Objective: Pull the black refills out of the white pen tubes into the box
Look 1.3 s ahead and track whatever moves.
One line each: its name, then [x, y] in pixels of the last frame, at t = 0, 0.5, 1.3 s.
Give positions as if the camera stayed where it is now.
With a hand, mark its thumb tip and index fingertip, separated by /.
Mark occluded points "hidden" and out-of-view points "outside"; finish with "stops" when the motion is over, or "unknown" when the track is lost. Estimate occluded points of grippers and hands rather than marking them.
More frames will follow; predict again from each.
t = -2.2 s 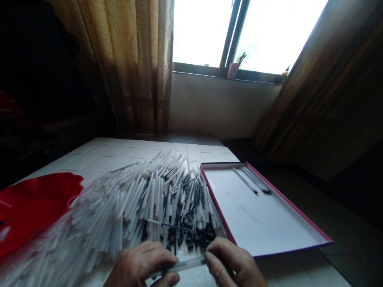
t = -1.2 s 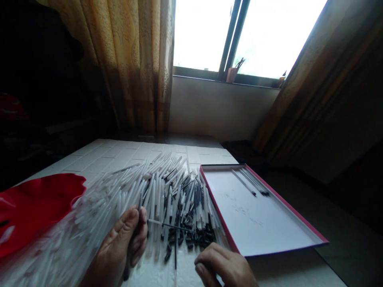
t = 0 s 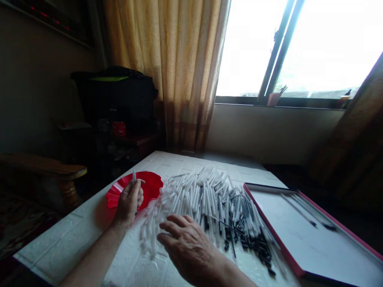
translucent white pen: [134, 188] [138, 197] [157, 211]
left hand: [138, 176]/[142, 184] [145, 193]/[145, 196] [163, 208]/[164, 207]
right hand: [164, 247]/[161, 246] [146, 246]/[150, 243] [196, 220]/[185, 212]

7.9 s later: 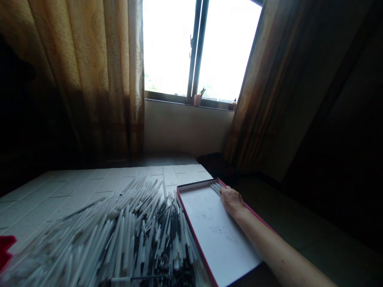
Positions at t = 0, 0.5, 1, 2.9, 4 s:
translucent white pen: [219, 191] [219, 195] [219, 200] stops
black pen refill: [141, 278] [141, 278] [141, 278] [156, 280] [175, 236]
right hand: [219, 198]/[221, 193] [206, 192]/[206, 195] [153, 255]/[150, 254] [170, 272]/[166, 278] [164, 253]/[163, 257]

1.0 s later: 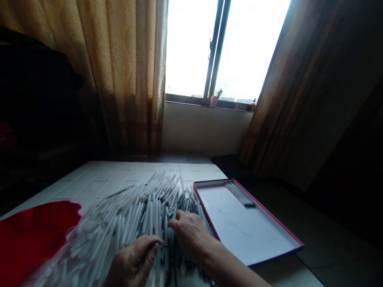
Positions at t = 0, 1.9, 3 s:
translucent white pen tube: hidden [159, 250] [165, 258]
black pen refill: [166, 246] [180, 252] [199, 217]
left hand: [158, 250]/[163, 246] [158, 258]/[167, 256] [165, 265]/[170, 266]
right hand: [177, 233]/[173, 233] [192, 248]/[188, 252] [191, 227]/[189, 231]

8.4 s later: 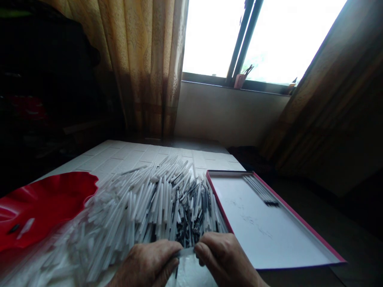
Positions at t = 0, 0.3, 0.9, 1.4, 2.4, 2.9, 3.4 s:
translucent white pen tube: [178, 254] [176, 251] [178, 253] [177, 254] [150, 235] [160, 232] [170, 241]
left hand: [177, 259]/[183, 259] [175, 256]/[184, 254] [175, 260]/[182, 258] [177, 259]/[183, 258] [154, 212]/[160, 226] [162, 226]/[172, 231] [173, 249]/[187, 233]
right hand: [196, 242]/[204, 267] [201, 247]/[198, 249] [197, 244]/[200, 259] [196, 250]/[197, 260] [192, 225]/[184, 221] [186, 223]/[180, 213] [198, 220]/[193, 227]

